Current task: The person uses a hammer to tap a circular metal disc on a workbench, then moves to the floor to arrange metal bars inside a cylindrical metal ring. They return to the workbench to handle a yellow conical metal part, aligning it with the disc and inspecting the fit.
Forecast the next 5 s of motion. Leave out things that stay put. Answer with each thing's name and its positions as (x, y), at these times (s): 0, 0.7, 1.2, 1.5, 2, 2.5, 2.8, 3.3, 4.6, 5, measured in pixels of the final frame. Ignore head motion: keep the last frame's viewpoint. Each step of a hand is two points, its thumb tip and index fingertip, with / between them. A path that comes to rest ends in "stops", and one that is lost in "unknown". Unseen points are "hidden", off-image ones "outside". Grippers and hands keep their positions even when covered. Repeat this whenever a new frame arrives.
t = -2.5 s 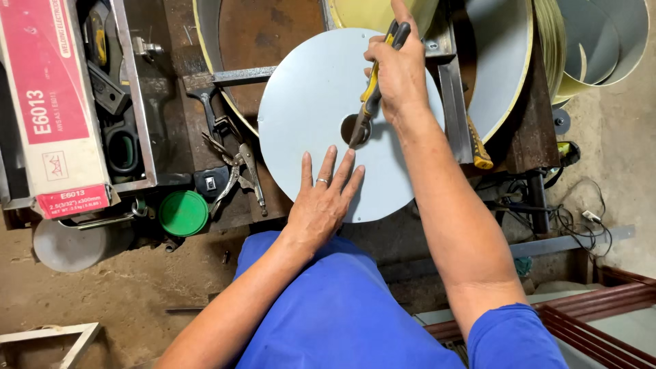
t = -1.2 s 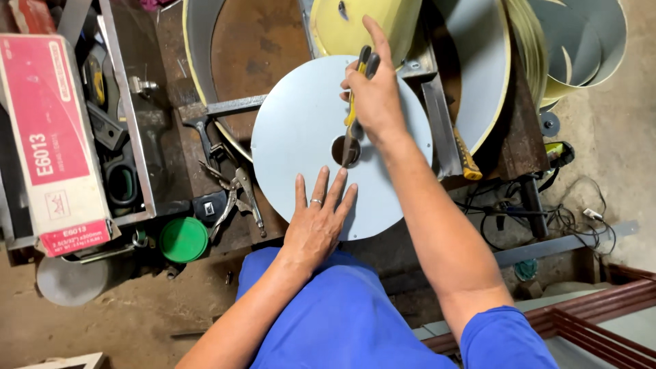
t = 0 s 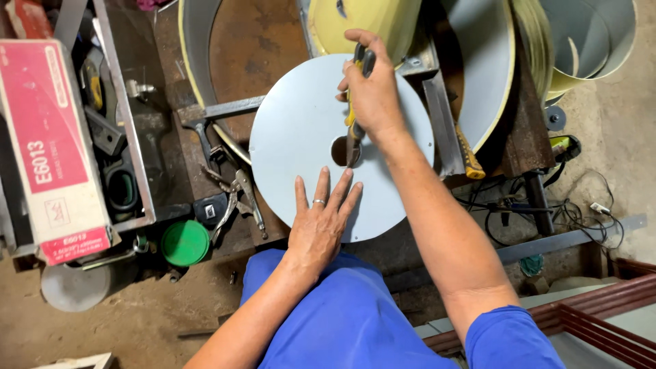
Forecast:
yellow and black pliers: (355, 109) (504, 96) (570, 102) (570, 132) (587, 134) (620, 155) (554, 144) (364, 111) (339, 133) (331, 128)
left hand: (331, 217)/(358, 182) (351, 256)/(359, 185) (372, 244)/(346, 181) (373, 240)/(344, 180) (370, 239)/(346, 178) (363, 240)/(356, 183) (341, 244)/(355, 192) (337, 228)/(343, 187) (334, 227)/(343, 190) (336, 246)/(344, 194)
right hand: (346, 65)/(348, 37) (513, 42)/outside (569, 71)/(589, 29) (579, 130)/(584, 120) (599, 126)/(604, 105) (622, 123)/(626, 100) (569, 102)/(575, 55) (364, 67)/(363, 13) (334, 65)/(328, 57) (313, 74)/(307, 46)

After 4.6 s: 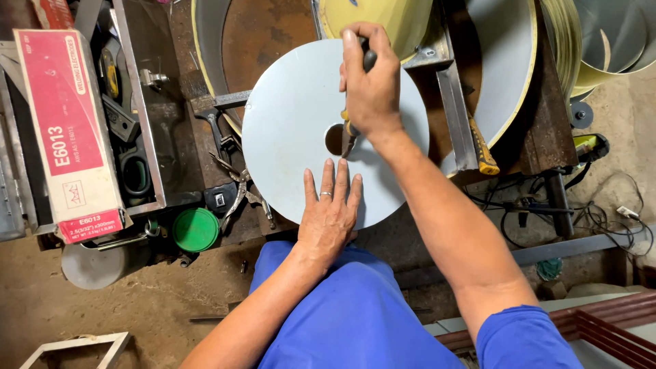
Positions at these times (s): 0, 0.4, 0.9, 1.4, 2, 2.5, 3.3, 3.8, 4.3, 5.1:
yellow and black pliers: (351, 111) (343, 105) (344, 117) (466, 96) (498, 122) (509, 131) hidden hidden hidden hidden
left hand: (347, 212)/(356, 174) (349, 230)/(357, 177) (347, 219)/(357, 179) (343, 249)/(338, 176) (478, 244)/(484, 216) (551, 211)/(548, 198) (467, 208)/(445, 217) (559, 169)/(535, 178) outside/(633, 30) (580, 171)/(568, 182)
right hand: (346, 42)/(340, 35) (325, 52)/(318, 23) (314, 51)/(308, 51) (462, 32)/(453, 18) (504, 125)/(515, 125) (573, 189)/(556, 189) outside outside outside (638, 86)/(627, 91)

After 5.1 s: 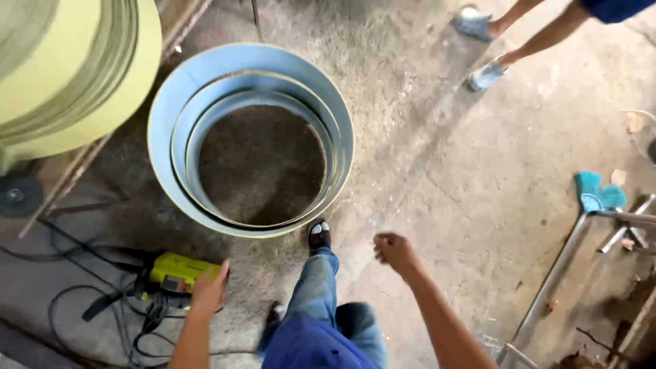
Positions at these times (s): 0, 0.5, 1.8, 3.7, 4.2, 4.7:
large yellow and blue-gray metal ring: (251, 139) (261, 128) (414, 31) (394, 2) stops
long dark angle iron bar: hidden hidden hidden (257, 40) (251, 37) outside
long dark angle iron bar: hidden hidden hidden (260, 40) (255, 37) outside
left hand: (226, 268)/(216, 270) (250, 252)/(231, 244) (386, 116)/(371, 112) (254, 62)/(252, 62) (249, 57)/(245, 54) (256, 8)/(250, 15)
right hand: (376, 239)/(375, 238) (346, 190)/(344, 186) (466, 101)/(461, 101) unknown

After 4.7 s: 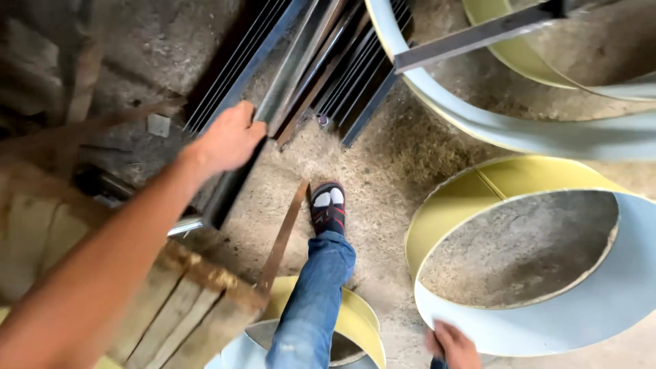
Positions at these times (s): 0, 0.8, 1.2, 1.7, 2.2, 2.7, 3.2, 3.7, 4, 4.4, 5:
long dark angle iron bar: (277, 97) (401, 359) outside (502, 295) (542, 249) (588, 268) (607, 270) (613, 267) (633, 281) stops
long dark angle iron bar: (284, 101) (408, 367) outside (543, 328) (565, 274) (584, 275) (603, 276) (613, 273) (621, 286) stops
short dark angle iron bar: hidden hidden hidden hidden hidden hidden hidden hidden hidden (341, 53) (371, 65)
short dark angle iron bar: (374, 103) (374, 103) (374, 103) (374, 103) (374, 103) (374, 103) (374, 103) (374, 103) (374, 103) (374, 103) (390, 86)
left hand: (260, 125)/(249, 124) outside (453, 368)/(456, 347) (445, 267)/(442, 262) (469, 231)/(464, 231) (493, 252)/(489, 233) (494, 250)/(492, 232) (488, 246)/(484, 225) (474, 245)/(464, 218) (337, 124)/(329, 119) (354, 97)/(351, 94)

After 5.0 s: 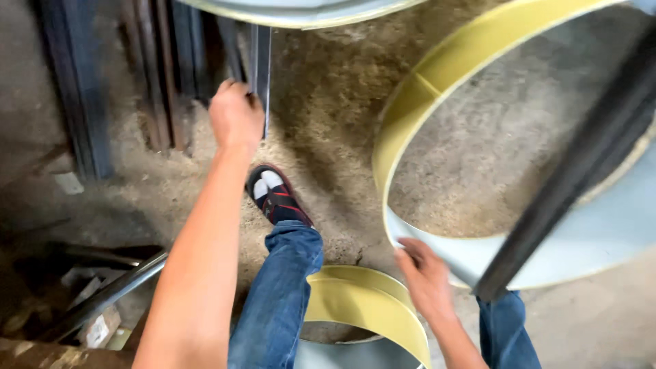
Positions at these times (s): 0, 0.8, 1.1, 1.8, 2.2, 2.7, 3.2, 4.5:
short dark angle iron bar: (234, 56) (311, 203) (292, 242) (314, 220) (326, 154) (332, 153) (331, 154) (337, 175)
short dark angle iron bar: (260, 67) (335, 237) (330, 283) (554, 306) (584, 220) (567, 210) (562, 213) (571, 240)
left hand: (249, 94)/(245, 92) (318, 254)/(314, 250) (325, 325)/(311, 322) (316, 227)/(318, 211) (325, 160)/(321, 149) (338, 160)/(333, 147) (341, 163)/(337, 150) (417, 203)/(411, 196)
right hand: (400, 250)/(400, 239) (315, 209)/(311, 215) (306, 279)/(308, 272) (510, 277)/(490, 253) (547, 204)/(555, 195) (537, 194)/(542, 188) (530, 197)/(533, 190) (468, 210)/(463, 204)

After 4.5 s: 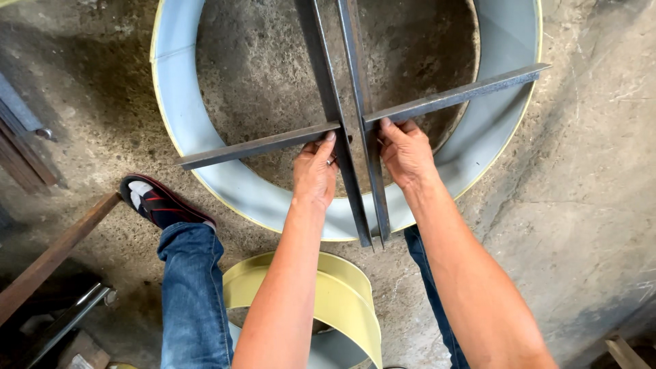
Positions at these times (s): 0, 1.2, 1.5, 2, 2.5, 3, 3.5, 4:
short dark angle iron bar: (260, 146) (256, 153) (256, 153) (245, 146) (252, 153) (251, 156) (245, 156) (245, 167)
short dark angle iron bar: (456, 95) (432, 102) (432, 102) (417, 104) (419, 120) (420, 131) (421, 141) (420, 131)
left hand: (332, 135)/(329, 132) (312, 171)/(312, 163) (236, 249)/(236, 241) (178, 157)/(201, 164) (189, 165)/(200, 164) (185, 166)/(198, 165) (180, 165)/(191, 164) (181, 177)/(193, 176)
right hand: (387, 119)/(383, 116) (400, 137)/(397, 126) (472, 216)/(467, 212) (470, 87)/(462, 92) (469, 97)/(464, 98) (467, 113)/(463, 113) (467, 126)/(463, 126) (469, 111)/(465, 111)

